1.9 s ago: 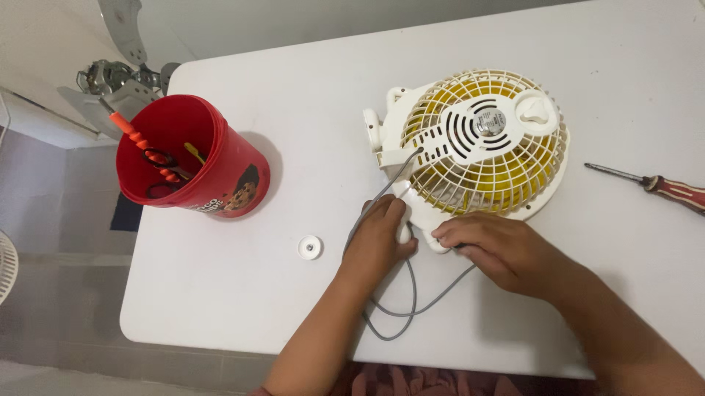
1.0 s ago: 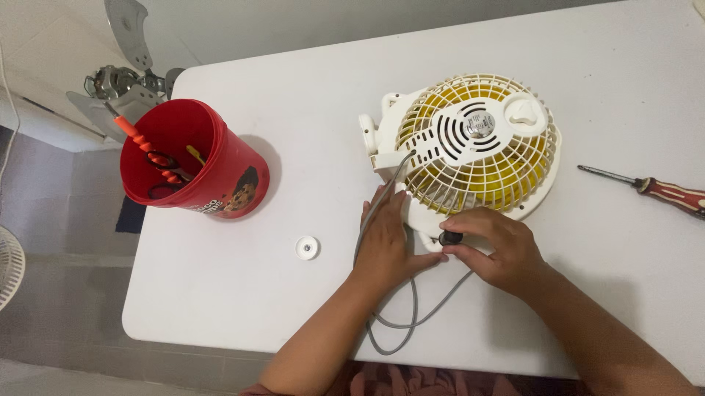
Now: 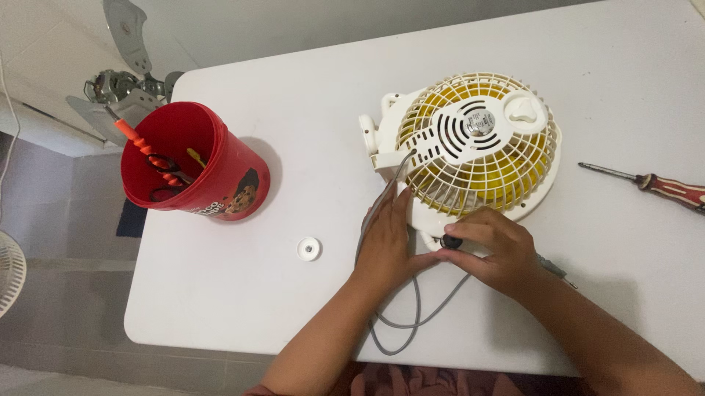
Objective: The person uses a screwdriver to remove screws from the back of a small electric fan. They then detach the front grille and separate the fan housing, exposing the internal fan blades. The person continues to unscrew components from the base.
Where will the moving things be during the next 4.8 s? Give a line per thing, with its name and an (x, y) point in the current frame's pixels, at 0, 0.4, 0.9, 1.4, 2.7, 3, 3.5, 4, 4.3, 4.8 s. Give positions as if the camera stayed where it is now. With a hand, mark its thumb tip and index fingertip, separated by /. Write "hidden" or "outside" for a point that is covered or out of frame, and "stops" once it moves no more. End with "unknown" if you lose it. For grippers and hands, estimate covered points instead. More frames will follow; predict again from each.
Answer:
right hand: (439, 259)/(452, 229) (449, 250)/(452, 226) (441, 256)/(450, 231) (446, 257)/(446, 236) (458, 246)/(450, 225) (442, 254)/(448, 231) (446, 258)/(446, 232) (460, 250)/(449, 239) (439, 263)/(449, 242) (453, 248)/(452, 225)

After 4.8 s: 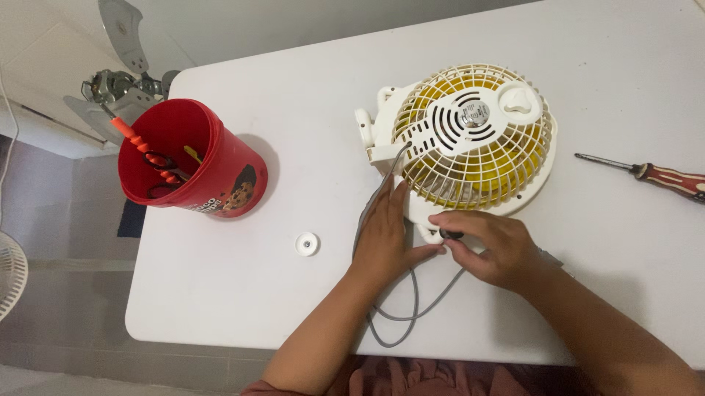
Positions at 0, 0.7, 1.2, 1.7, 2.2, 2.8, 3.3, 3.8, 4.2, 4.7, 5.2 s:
black-handled screwdriver: (451, 232) (448, 229) (447, 232) (451, 233) (449, 229) (447, 229) (449, 228) (451, 227) (447, 219) (450, 218) (466, 208)
left hand: (440, 254)/(401, 178) (440, 255)/(403, 179) (439, 253)/(402, 179) (439, 256)/(401, 180) (441, 254)/(402, 179) (442, 256)/(403, 178) (441, 257)/(400, 180) (444, 255)/(400, 180) (445, 255)/(400, 181) (443, 254)/(411, 193) (437, 243)/(439, 225)
right hand: (449, 243)/(448, 219) (445, 245)/(452, 213) (437, 247)/(444, 223) (454, 245)/(449, 223) (451, 240)/(448, 216) (444, 241)/(447, 215) (443, 242)/(449, 215) (449, 245)/(454, 214) (445, 237)/(451, 212) (450, 232)/(452, 210) (467, 220)/(482, 195)

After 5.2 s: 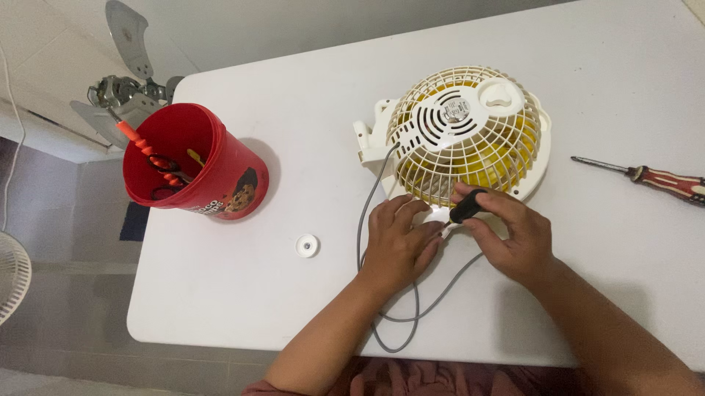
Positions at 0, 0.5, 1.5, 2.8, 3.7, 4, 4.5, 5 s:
left hand: (436, 244)/(439, 226) (439, 239)/(438, 232) (398, 232)/(395, 225) (298, 250)/(299, 240) (302, 247)/(302, 245) (303, 247)/(304, 247) (298, 249)/(303, 244) (300, 248)/(305, 240)

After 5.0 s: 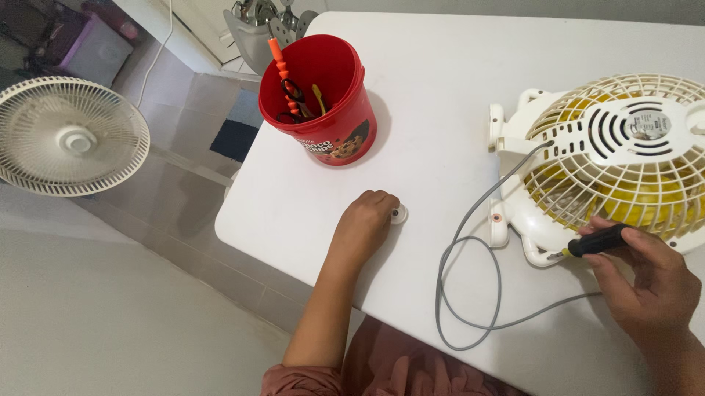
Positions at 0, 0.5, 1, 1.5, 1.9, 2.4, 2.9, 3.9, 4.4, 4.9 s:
black-handled screwdriver: (594, 242) (594, 243) (700, 226) outside outside (687, 240) (648, 241) (637, 241) stops
left hand: (386, 213)/(394, 206) (389, 212)/(393, 211) (433, 230)/(438, 219) (589, 290)/(614, 250) (601, 271)/(664, 180) (553, 212)/(634, 188) (553, 211)/(626, 189) stops
right hand: (594, 257)/(623, 226) (592, 257)/(622, 225) (679, 240)/outside outside outside (660, 250)/outside (630, 252)/(679, 234) (612, 256)/(661, 241) (620, 254)/(668, 243) (627, 254)/(646, 232)

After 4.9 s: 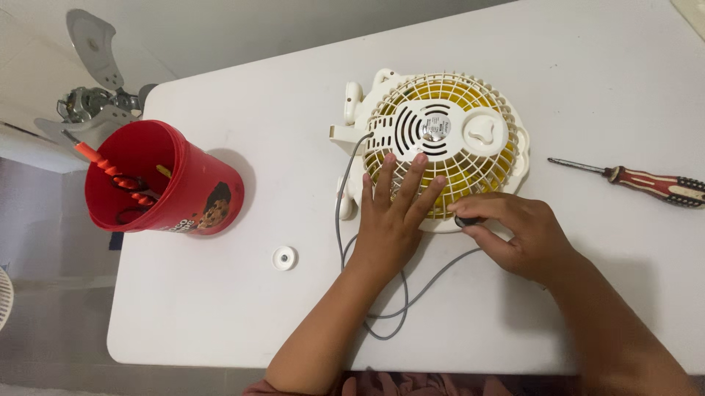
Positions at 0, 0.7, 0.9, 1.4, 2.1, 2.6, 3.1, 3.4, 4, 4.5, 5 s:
left hand: (408, 208)/(442, 177) (410, 207)/(442, 174) (410, 206)/(442, 175) (421, 208)/(443, 176) (414, 205)/(443, 175) (417, 206)/(444, 174) (415, 207)/(442, 174) (422, 213)/(446, 175) (337, 193)/(318, 161) (354, 215)/(338, 172) (355, 218)/(337, 171)
right hand: (464, 229)/(465, 207) (461, 231)/(468, 204) (468, 226)/(467, 203) (451, 234)/(475, 200) (449, 228)/(467, 206) (461, 230)/(463, 202) (462, 225)/(475, 194) (469, 225)/(467, 201) (460, 231)/(469, 205) (461, 235)/(468, 214) (471, 228)/(473, 200)

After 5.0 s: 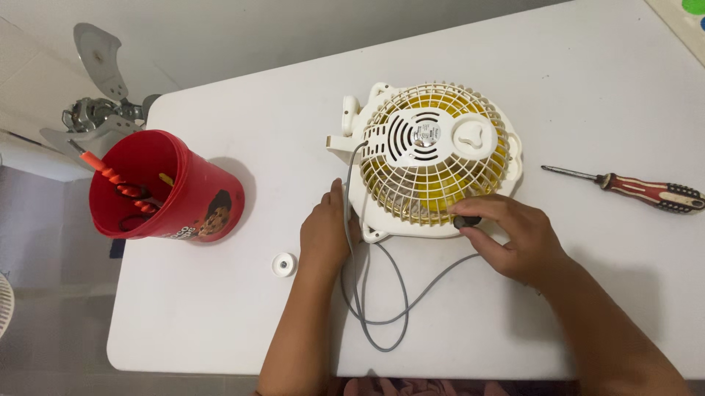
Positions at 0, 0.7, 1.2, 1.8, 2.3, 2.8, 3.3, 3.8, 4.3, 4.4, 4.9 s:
left hand: (350, 224)/(334, 179) (351, 223)/(334, 180) (416, 258)/(417, 236) (461, 289)/(457, 249) (461, 292)/(453, 258) (457, 287)/(451, 251) (459, 293)/(448, 259) (460, 293)/(449, 259) (459, 288)/(451, 252) (458, 286)/(452, 247) (457, 279)/(450, 253)
right hand: (461, 234)/(463, 207) (460, 230)/(461, 205) (445, 242)/(457, 218) (468, 229)/(465, 209) (470, 228)/(472, 203) (465, 230)/(468, 204) (459, 231)/(471, 204) (452, 234)/(461, 209) (456, 235)/(468, 209) (456, 233)/(469, 208) (453, 239)/(464, 210)

